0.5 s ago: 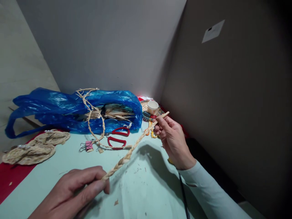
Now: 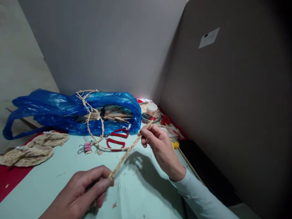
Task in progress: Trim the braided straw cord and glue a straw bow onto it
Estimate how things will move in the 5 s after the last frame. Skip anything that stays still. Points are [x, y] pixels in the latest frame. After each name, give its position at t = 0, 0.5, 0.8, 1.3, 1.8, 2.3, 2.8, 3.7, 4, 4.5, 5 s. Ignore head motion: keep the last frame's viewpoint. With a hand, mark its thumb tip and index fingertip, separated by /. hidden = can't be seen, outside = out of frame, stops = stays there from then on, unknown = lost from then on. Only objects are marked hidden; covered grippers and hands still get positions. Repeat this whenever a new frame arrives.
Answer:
short braided straw cord: [114, 172] [113, 183] [97, 206] [115, 160] [110, 165] [67, 218] [82, 217] outside [82, 210] [111, 172] [109, 172]
right hand: [142, 128]/[142, 135] [138, 132]/[139, 139] [113, 159]/[118, 167] [108, 166]/[114, 156] [108, 168]/[111, 168] [106, 171]/[110, 161] [109, 164]/[117, 170] [107, 169]/[113, 176] [114, 160]/[116, 169] [109, 163]/[116, 168] [108, 163]/[115, 169]

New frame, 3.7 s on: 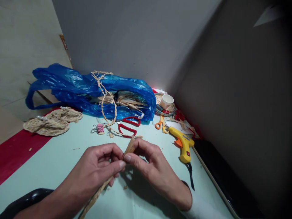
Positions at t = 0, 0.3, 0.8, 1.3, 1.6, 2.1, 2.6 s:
short braided straw cord: [94, 200] [98, 187] [127, 157] [125, 157] [124, 157] [125, 156] [120, 154]
left hand: [130, 158]/[123, 163] [130, 155]/[127, 157] [127, 156]/[125, 153] [125, 155]/[126, 158] [124, 154]/[126, 157] [125, 153]/[123, 156] [119, 146]/[115, 147]
right hand: [124, 153]/[129, 161] [130, 146]/[131, 155] [127, 148]/[132, 153] [126, 148]/[131, 155] [125, 152]/[131, 154] [126, 150]/[132, 153] [127, 163]/[127, 164]

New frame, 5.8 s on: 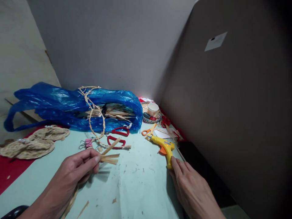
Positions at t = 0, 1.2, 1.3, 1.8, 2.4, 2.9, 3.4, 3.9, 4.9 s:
short braided straw cord: [75, 193] [99, 173] [113, 166] [131, 135] [138, 130] [121, 162] stops
long braided straw cord: [91, 102] [91, 102] [91, 102] [91, 102] [93, 99] [72, 92] [68, 91] [85, 87] hidden
red-handled scissors: [112, 136] [112, 136] [112, 136] [112, 136] [112, 136] [114, 135] [121, 147] [129, 135] [118, 162]
yellow hot glue gun: [166, 147] [160, 144] stops
left hand: [106, 154]/[102, 163] [111, 164]/[108, 174] [107, 154]/[110, 159] [96, 120]/[94, 117] [86, 111]/[89, 108] [57, 122]/[53, 126] [59, 127]/[58, 129] [71, 140]/[74, 136] unknown
right hand: [178, 169]/[171, 162] [115, 172]/[115, 175] [123, 165]/[123, 169] [166, 126]/[164, 131] [151, 130]/[147, 124] [116, 149]/[114, 147] [124, 151]/[124, 155] [124, 144]/[127, 146] [113, 171]/[108, 149]

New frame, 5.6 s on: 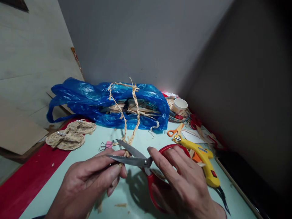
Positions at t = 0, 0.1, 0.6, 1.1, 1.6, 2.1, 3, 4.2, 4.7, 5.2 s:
long braided straw cord: [134, 91] [134, 91] [134, 93] [145, 100] [155, 97] [144, 95] [143, 96] [174, 98] [181, 102] [180, 101]
red-handled scissors: [151, 163] [151, 163] [151, 162] [166, 150] [176, 144] [153, 159] [152, 162] [189, 131] [200, 127] [192, 130]
left hand: [125, 165]/[124, 169] [125, 166]/[123, 174] [127, 165]/[127, 157] [148, 181]/[143, 175] [136, 177]/[137, 174] [132, 159]/[133, 158] [129, 163]/[133, 180] unknown
right hand: [155, 172]/[150, 150] [155, 171]/[150, 151] [159, 166]/[150, 155] [146, 164]/[154, 147] [156, 153]/[164, 142] [158, 169]/[152, 155] [156, 161]/[151, 153] [177, 133]/[180, 129] [187, 127]/[188, 123] [181, 131]/[182, 128]

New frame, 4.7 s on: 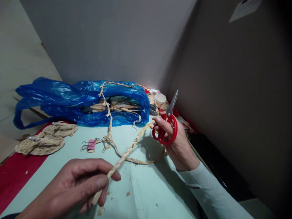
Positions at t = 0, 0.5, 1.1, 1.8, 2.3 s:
long braided straw cord: [151, 95] [146, 94] [135, 93] [140, 98] [144, 97]
red-handled scissors: [169, 115] [162, 119] [150, 129] [155, 125] [163, 119]
right hand: [157, 116]/[160, 113] [151, 120]/[155, 117] [132, 135]/[140, 128] [139, 130]/[146, 125] [149, 121]/[155, 116]

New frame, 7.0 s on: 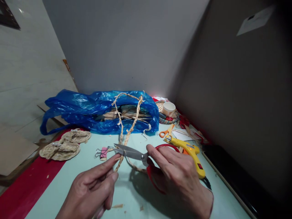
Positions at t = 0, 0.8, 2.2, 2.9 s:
long braided straw cord: hidden [137, 100] [152, 108] [138, 111]
red-handled scissors: [147, 158] [147, 161] [162, 143] [161, 144]
right hand: [151, 159]/[146, 148] [152, 161]/[147, 147] [148, 152]/[149, 148] [147, 152]/[152, 144]

